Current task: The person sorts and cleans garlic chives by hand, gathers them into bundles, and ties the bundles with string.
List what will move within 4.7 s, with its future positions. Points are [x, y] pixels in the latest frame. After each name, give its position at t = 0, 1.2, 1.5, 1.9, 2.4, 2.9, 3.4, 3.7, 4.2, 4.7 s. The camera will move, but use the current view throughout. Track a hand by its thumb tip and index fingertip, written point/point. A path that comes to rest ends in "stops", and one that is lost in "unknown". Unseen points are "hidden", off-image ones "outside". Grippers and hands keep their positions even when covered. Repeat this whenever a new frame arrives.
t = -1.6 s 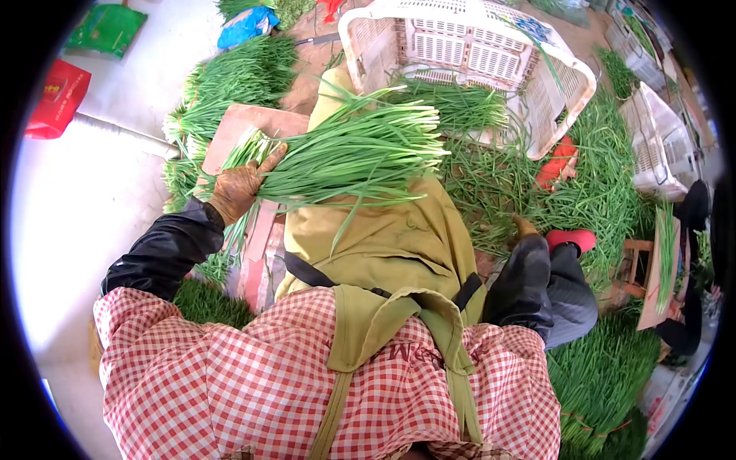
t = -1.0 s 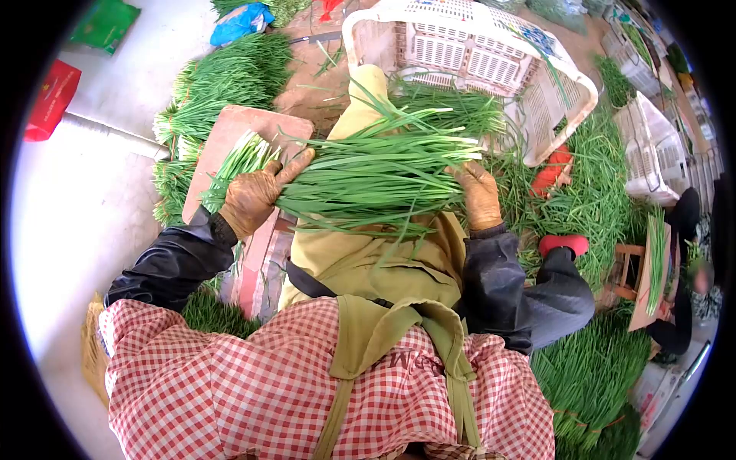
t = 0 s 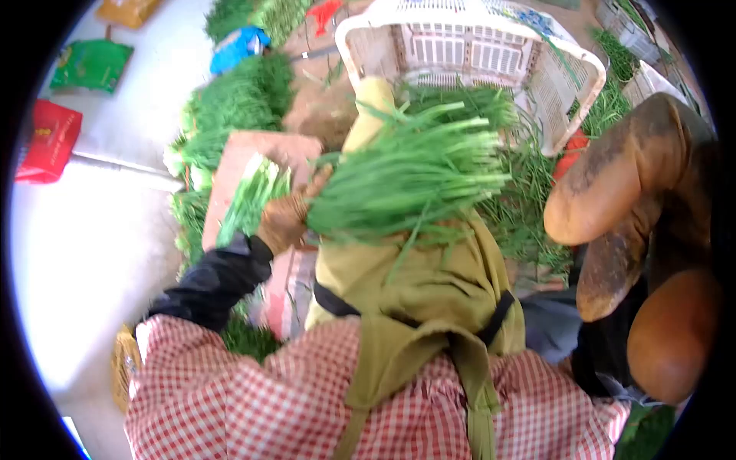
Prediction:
bunch of garlic chives with white stems: [403, 178] [383, 175] [365, 166] [371, 159] [360, 152] [321, 167] [472, 69] [414, 112] [348, 132] [344, 135]
left hand: [318, 230]/[327, 174] [306, 208]/[311, 157] [283, 212]/[287, 152] [297, 202]/[299, 160] [292, 198]/[288, 152] [251, 147]/[302, 121] [370, 14]/[394, 15] [301, 132]/[300, 135] [279, 211]/[278, 224] [276, 212]/[268, 223]
right hand: [523, 220]/[522, 217] [424, 133]/[423, 134] [445, 92]/[440, 108] [550, 157]/[544, 153] [457, 125]/[453, 120] [336, 110]/[349, 91] [512, 190]/[502, 188] [495, 138]/[480, 132] [492, 135]/[466, 159] [536, 122]/[544, 127]

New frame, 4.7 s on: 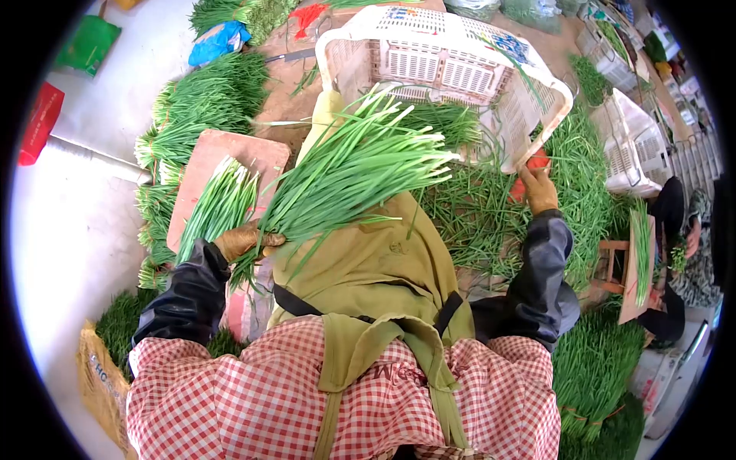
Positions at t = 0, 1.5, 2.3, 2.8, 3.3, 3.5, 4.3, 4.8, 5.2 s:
bunch of garlic chives with white stems: [351, 170] [349, 159] [341, 158] [346, 150] [343, 159] [345, 158] [340, 158] [349, 162] [401, 163]
left hand: [282, 239]/[272, 248] [279, 228]/[287, 238] [282, 224]/[293, 232] [278, 225]/[299, 232] [281, 223]/[299, 230] [282, 223]/[299, 231] [282, 225]/[296, 234] [285, 222]/[299, 236] [359, 146]/[351, 144]
right hand: [519, 169]/[525, 171] [426, 182]/[409, 188] [408, 112]/[406, 116] [339, 197]/[345, 196] [527, 165]/[519, 165] [457, 143]/[445, 144] [420, 127]/[411, 126] [430, 142]/[433, 125] [449, 209]/[452, 210]

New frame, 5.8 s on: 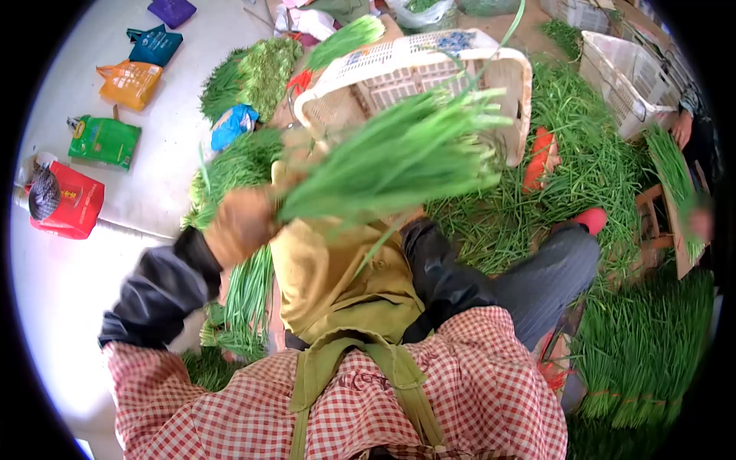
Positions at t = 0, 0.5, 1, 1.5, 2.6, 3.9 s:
bunch of garlic chives with white stems: [385, 159] [384, 250] [431, 256] [436, 249] [425, 251] [416, 258]
left hand: [284, 215]/[299, 177] [267, 264]/[270, 244] [386, 226]/[429, 236] [386, 272]/[416, 273] [380, 258]/[412, 255] [375, 259]/[408, 255]
right hand: [408, 173]/[372, 180] [432, 153]/[382, 150] [518, 175]/[471, 149] [576, 148]/[561, 157] [495, 153]/[485, 159] [471, 231]/[465, 219]

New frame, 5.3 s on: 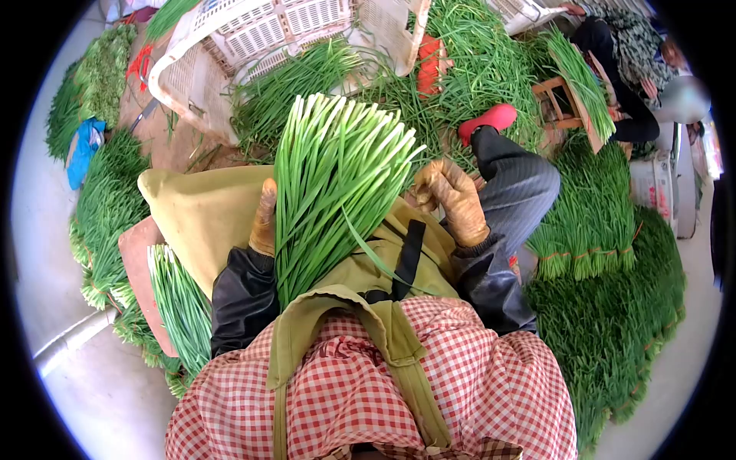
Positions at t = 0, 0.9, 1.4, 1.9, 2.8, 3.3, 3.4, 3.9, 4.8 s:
bunch of garlic chives with white stems: hidden [346, 192] [356, 210] [412, 83] [188, 306] [182, 284] [180, 282] [181, 292] hidden
right hand: [425, 175]/[422, 176] [443, 148]/[419, 125] [382, 129]/[353, 114] outside [146, 273]/[145, 267] [143, 251]/[139, 246] [200, 191]/[198, 189] [336, 147]/[333, 154] [310, 62]/[306, 52]

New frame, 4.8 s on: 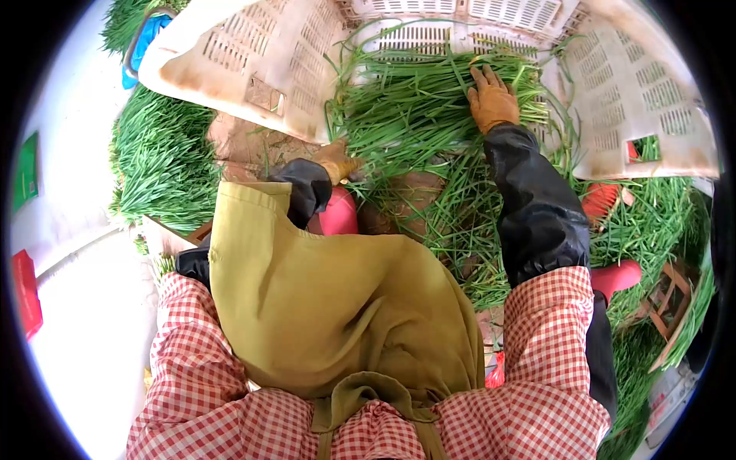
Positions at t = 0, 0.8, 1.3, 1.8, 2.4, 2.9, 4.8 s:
bunch of untrimmed garlic chives: [431, 101] [431, 101] [431, 101] [475, 98] [594, 189] [295, 258] hidden
left hand: [359, 154]/[349, 154] [249, 187]/[242, 187] [373, 112]/[352, 116] [512, 64]/[483, 64] [598, 298]/[604, 162] [164, 402]/[167, 309] unknown
right hand: [472, 87]/[474, 65] [464, 100]/[467, 76] [534, 131]/[525, 131] [508, 93]/[515, 99] [656, 270]/[644, 211] outside unknown

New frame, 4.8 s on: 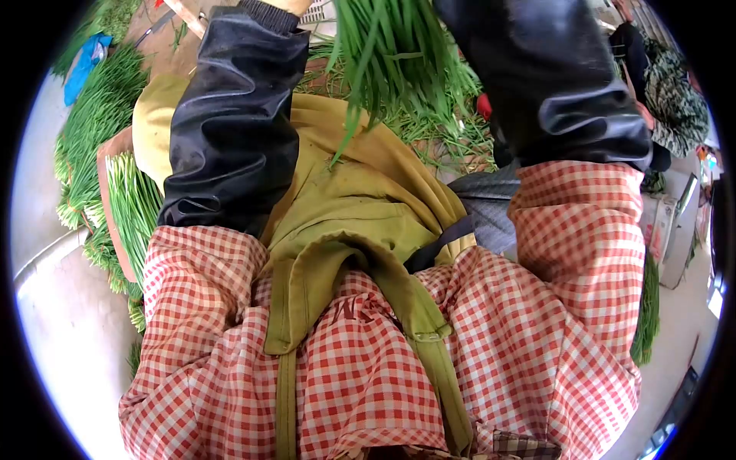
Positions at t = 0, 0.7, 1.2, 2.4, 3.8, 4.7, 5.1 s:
bunch of untrimmed garlic chives: hidden [229, 23] [203, 31] [390, 56] [363, 80] [249, 57] [240, 112]

